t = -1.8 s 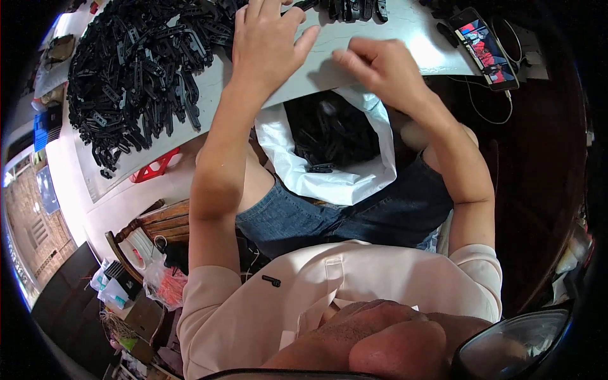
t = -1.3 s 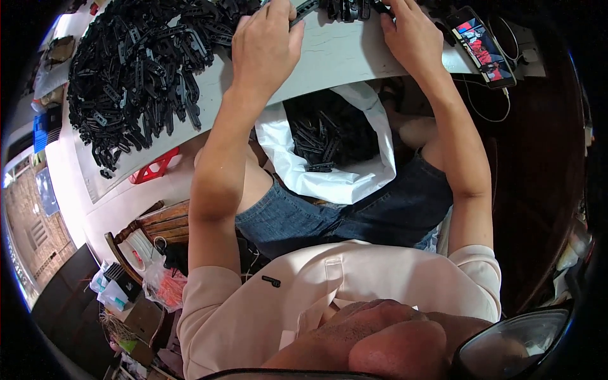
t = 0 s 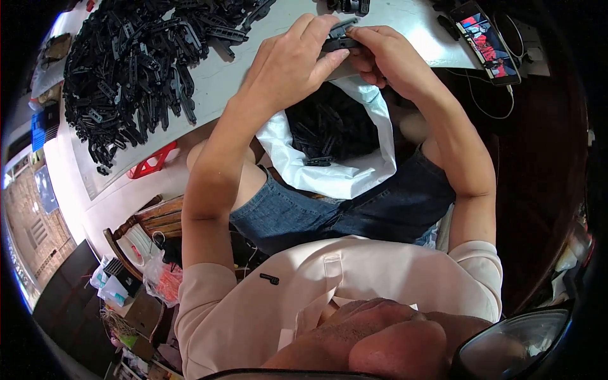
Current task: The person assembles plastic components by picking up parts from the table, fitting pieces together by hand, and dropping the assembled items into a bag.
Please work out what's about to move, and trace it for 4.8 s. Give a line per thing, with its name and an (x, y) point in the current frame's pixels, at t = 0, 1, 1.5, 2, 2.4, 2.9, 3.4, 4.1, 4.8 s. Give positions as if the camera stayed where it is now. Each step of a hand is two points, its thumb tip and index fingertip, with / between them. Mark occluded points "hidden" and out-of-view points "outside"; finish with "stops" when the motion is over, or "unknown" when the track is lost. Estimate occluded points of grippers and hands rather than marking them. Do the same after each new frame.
long black plastic strip: hidden hidden (275, 5) (302, 16) (335, 14) (331, 34) hidden hidden hidden
black plastic clip lever: hidden (359, 8) (377, 17) (372, 23) (344, 26) (333, 39) hidden hidden hidden
long black plastic strip: hidden hidden hidden hidden hidden hidden hidden (269, 15) (280, 27)
left hand: (341, 53)/(337, 19) (306, 31)/(284, 18) (282, 13)/(266, 4) (312, 20)/(303, 9) (353, 44)/(335, 12) (339, 49)/(333, 29) (290, 17)/outside (274, 24)/(260, 11) (273, 29)/(266, 23)
right hand: (350, 28)/(356, 56) (356, 15)/outside (370, 26)/(373, 5) (373, 27)/(366, 11) (343, 29)/(339, 43) (342, 28)/(332, 25) (329, 50)/(338, 43) (361, 17)/(371, 3) (354, 15)/(363, 2)

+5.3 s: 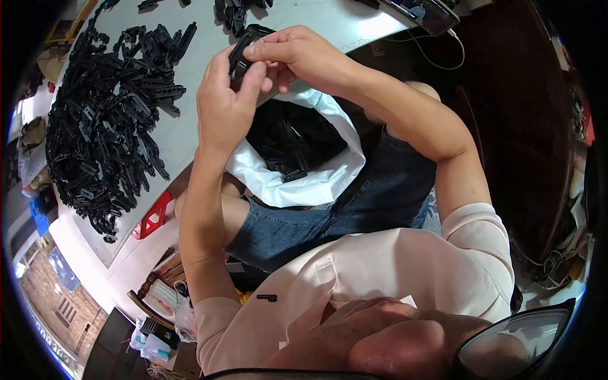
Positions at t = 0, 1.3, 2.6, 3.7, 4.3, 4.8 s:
long black plastic strip: hidden (177, 108) (234, 69) hidden hidden hidden
black plastic clip lever: hidden (268, 32) (239, 82) hidden hidden hidden
long black plastic strip: hidden hidden (179, 84) (179, 84) (198, 70) (236, 71)
black plastic clip lever: hidden hidden hidden (273, 6) (242, 62) (241, 84)
left hand: (254, 62)/(244, 47) (172, 111)/(175, 96) (228, 76)/(238, 71) (264, 107)/(247, 95) (209, 75)/(199, 69) (247, 92)/(237, 68)
right hand: (249, 51)/(246, 73) (265, 38)/(268, 19) (246, 78)/(245, 77) (272, 8)/outside (251, 66)/(240, 55) (247, 82)/(253, 78)

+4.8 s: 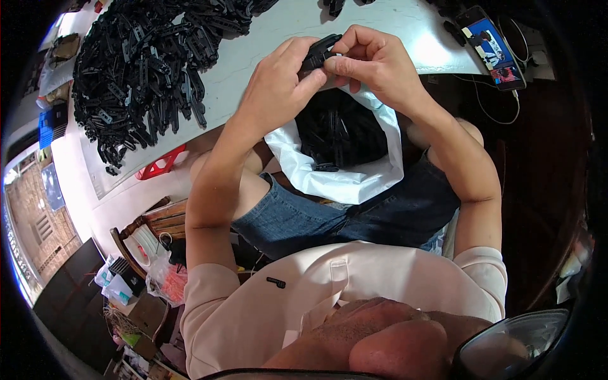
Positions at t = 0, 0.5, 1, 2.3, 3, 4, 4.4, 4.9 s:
long black plastic strip: (323, 46) (332, 73) hidden hidden hidden hidden hidden hidden
black plastic clip lever: (321, 60) (334, 80) hidden hidden hidden hidden hidden hidden
long black plastic strip: hidden hidden hidden (315, 37) (312, 98) hidden hidden hidden
black plastic clip lever: hidden hidden (345, 12) (315, 44) (314, 101) hidden hidden hidden
long black plastic strip: hidden hidden hidden hidden hidden (255, 17) (287, 35) (277, 24)
black plastic clip lever: hidden hidden hidden (343, 14) (343, 14) (351, 22) (326, 41) (322, 50)
left hand: (324, 71)/(320, 43) (335, 90)/(326, 71) (312, 34)/(301, 17) (325, 52)/(316, 44) (276, 43)/(261, 31) (241, 28)/(239, 19) (282, 41)/(265, 35) (284, 33)/(271, 25)
right hand: (329, 61)/(334, 60) (349, 22)/(345, 5) (348, 18)/(345, 4) (334, 45)/(333, 32) (325, 87)/(329, 80) (347, 29)/(349, 15) (331, 48)/(324, 33) (328, 59)/(322, 42)

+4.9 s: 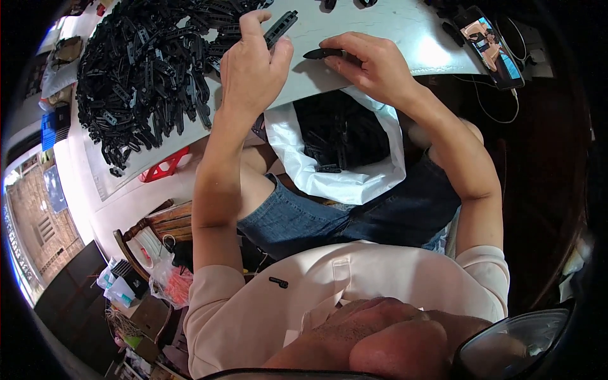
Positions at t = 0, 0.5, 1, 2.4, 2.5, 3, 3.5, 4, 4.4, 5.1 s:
long black plastic strip: (279, 28) (319, 40) (315, 56) hidden hidden hidden hidden hidden hidden hidden
black plastic clip lever: (324, 53) (329, 52) (315, 62) hidden hidden hidden hidden hidden hidden hidden
long black plastic strip: hidden hidden hidden (285, 41) (293, 30) (328, 29) (330, 49) (351, 97) (348, 92) (340, 83)
black plastic clip lever: hidden hidden hidden (347, 24) (349, 26) (326, 46) (332, 55) (351, 105) (347, 100) (338, 89)
left hand: (286, 37)/(274, 29) (316, 52)/(311, 47) (322, 68)/(315, 59) (282, 50)/(279, 39) (290, 44)/(286, 33) (342, 60)/(325, 33) (337, 64)/(320, 49) (350, 107)/(337, 93) (341, 121)/(334, 104) (346, 95)/(339, 79)
right hand: (329, 62)/(323, 46) (327, 61)/(326, 47) (332, 64)/(325, 59) (350, 23)/(354, 15) (348, 26)/(351, 21) (331, 29)/(327, 31) (338, 24)/(327, 29) (367, 1)/outside (361, 12)/(372, 7) (359, 15)/(367, 8)

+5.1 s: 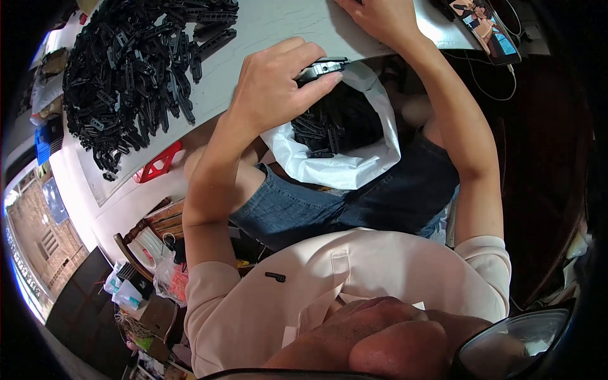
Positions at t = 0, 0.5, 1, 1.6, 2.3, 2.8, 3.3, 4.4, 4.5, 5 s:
long black plastic strip: (218, 43) (218, 43) (234, 51) (265, 23) (285, 34) (292, 73) hidden hidden hidden hidden
black plastic clip lever: outside outside outside (295, 32) (291, 43) (299, 78) hidden hidden hidden hidden
long black plastic strip: hidden hidden hidden hidden hidden hidden (215, 39) (272, 19) (269, 21) (290, 13)
black plastic clip lever: hidden hidden hidden hidden hidden hidden hidden outside outside (305, 22)
left hand: (330, 76)/(321, 60) (322, 80)/(299, 59) (248, 43)/(223, 41) (268, 36)/(262, 11) (293, 55)/(289, 33) (270, 50)/(264, 35) (210, 41)/(209, 32) (268, 26)/(275, 22) (263, 21)/(278, 19) (284, 24)/(292, 27)
right hand: outside outside outside (308, 37)/(296, 25) (308, 46)/(305, 26) (311, 72)/(315, 61) outside outside (341, 2)/outside (305, 34)/(296, 18)

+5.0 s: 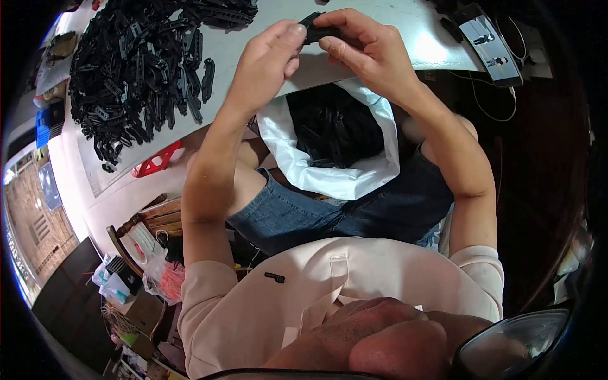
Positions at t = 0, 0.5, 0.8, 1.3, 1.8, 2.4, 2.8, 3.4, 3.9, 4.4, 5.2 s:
long black plastic strip: (309, 23) (306, 44) (312, 49) hidden hidden hidden hidden hidden hidden hidden hidden
black plastic clip lever: (323, 33) (311, 48) (316, 53) hidden hidden hidden hidden hidden hidden hidden hidden
long black plastic strip: (207, 80) (207, 80) (207, 80) (213, 65) (244, 53) (274, 37) (299, 33) (301, 50) hidden hidden hidden
black plastic clip lever: hidden hidden hidden hidden (334, 17) (309, 39) (315, 42) (303, 55) hidden hidden hidden
long black plastic strip: hidden hidden hidden hidden hidden hidden hidden hidden (239, 20) (234, 32) (281, 45)
black plastic clip lever: hidden hidden hidden hidden hidden hidden hidden hidden hidden (315, 17) (313, 34)
left hand: (302, 33)/(309, 36) (321, 53)/(320, 38) (319, 62)/(315, 53) (223, 66)/(200, 67) (249, 59)/(235, 53) (265, 37)/(273, 26) (297, 41)/(294, 40) (301, 59)/(291, 50) (237, 26)/(235, 9) (246, 25)/(242, 20) (299, 48)/(301, 42)
right hand: (322, 45)/(314, 28) (327, 51)/(315, 36) (326, 64)/(317, 47) (330, 31)/(328, 19) (339, 20)/(341, 9) (318, 44)/(312, 29) (311, 51)/(310, 41) (318, 59)/(315, 53) outside (319, 22)/(325, 15) (304, 52)/(295, 35)

